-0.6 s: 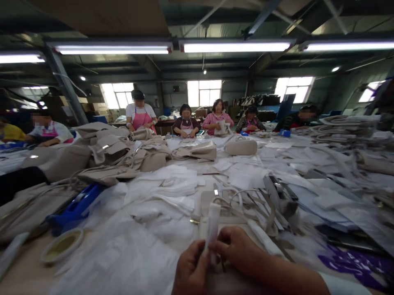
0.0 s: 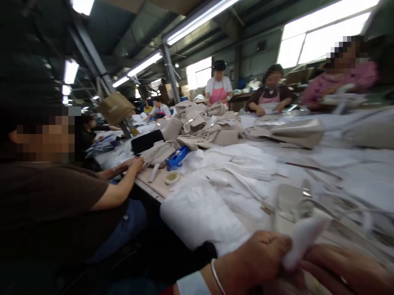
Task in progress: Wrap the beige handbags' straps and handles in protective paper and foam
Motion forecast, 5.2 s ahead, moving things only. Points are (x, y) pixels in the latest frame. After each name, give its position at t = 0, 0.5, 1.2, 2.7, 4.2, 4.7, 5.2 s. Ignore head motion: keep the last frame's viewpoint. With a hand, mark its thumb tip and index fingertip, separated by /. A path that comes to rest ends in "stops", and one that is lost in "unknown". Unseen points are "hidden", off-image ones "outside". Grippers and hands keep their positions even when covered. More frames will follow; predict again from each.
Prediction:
beige handbag with long straps: (343, 265) (348, 283) (350, 282) outside outside outside (390, 263)
small white rolled strap wrap: (290, 230) (285, 239) stops

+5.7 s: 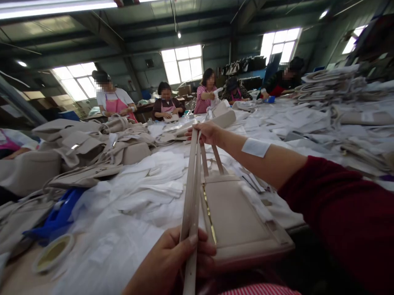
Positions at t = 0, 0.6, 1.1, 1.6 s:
beige handbag with long straps: (234, 217) (222, 194) (222, 184) (213, 192)
left hand: (200, 235)/(207, 242) (204, 203)/(209, 210) (202, 209)/(216, 218) (220, 231)/(226, 245)
right hand: (193, 125)/(188, 129) (200, 165)/(198, 178) (201, 194)/(196, 207) (209, 180)/(197, 190)

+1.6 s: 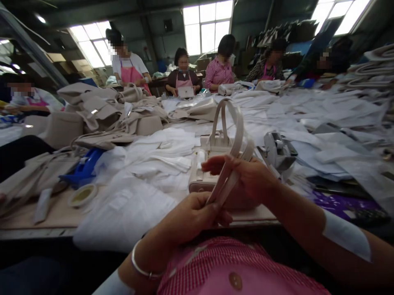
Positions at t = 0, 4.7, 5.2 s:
left hand: (226, 205)/(230, 218) (162, 147)/(160, 145) (159, 147)/(157, 146)

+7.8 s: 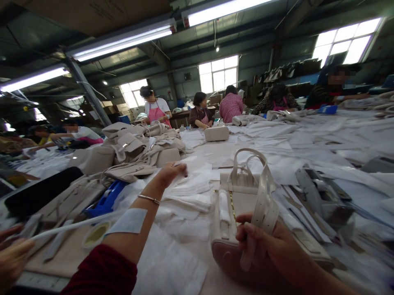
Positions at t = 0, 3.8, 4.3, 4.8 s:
beige handbag with long straps: (249, 213) hidden hidden (259, 226)
long translucent white foam sleeve: (185, 170) hidden hidden (225, 220)

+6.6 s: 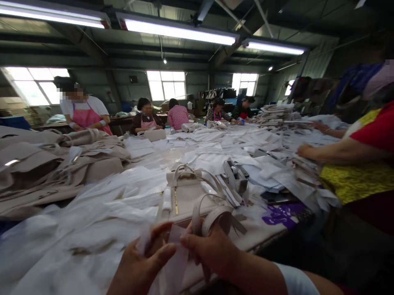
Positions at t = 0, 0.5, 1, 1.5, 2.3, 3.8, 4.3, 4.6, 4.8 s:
beige handbag with long straps: (194, 205) (184, 215) (185, 214) (187, 213) (187, 209) (191, 208) (190, 213) stops
long translucent white foam sleeve: (174, 258) outside outside outside outside outside (156, 291) (161, 292) (163, 293)
right hand: (178, 236)/(187, 239) (193, 221)/(193, 228) (193, 203)/(204, 220) (186, 218)/(191, 230) (172, 237)/(168, 243) (181, 239)/(184, 246) (210, 196)/(208, 205) (195, 201)/(196, 210) (190, 207)/(192, 216)

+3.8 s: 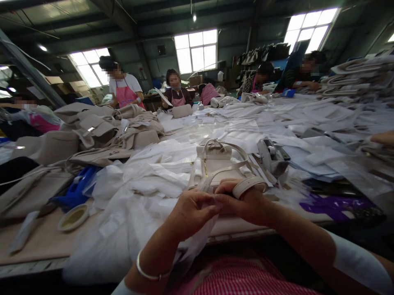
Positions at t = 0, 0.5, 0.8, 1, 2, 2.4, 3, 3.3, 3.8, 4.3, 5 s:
beige handbag with long straps: (225, 175) (225, 179) (226, 178) (227, 179) (226, 177) (229, 173) (226, 183) (222, 183) (223, 181) (223, 181) (227, 179)
long translucent white foam sleeve: (198, 236) (193, 228) (197, 230) (199, 231) (200, 229) (196, 225) (192, 221) (194, 230) (206, 226) (198, 221) (203, 210)
left hand: (219, 207)/(223, 207) (207, 196)/(204, 199) (213, 199)/(210, 202) (215, 202)/(212, 206) (210, 200)/(210, 210) unknown
right hand: (214, 198)/(216, 204) (251, 166)/(244, 175) (234, 166)/(232, 176) (228, 172)/(227, 181) (210, 191)/(214, 204) (226, 157)/(221, 161) (213, 165)/(207, 164) (204, 176)/(197, 172) (214, 163)/(206, 170) (210, 159)/(201, 173) (209, 173)/(198, 179)

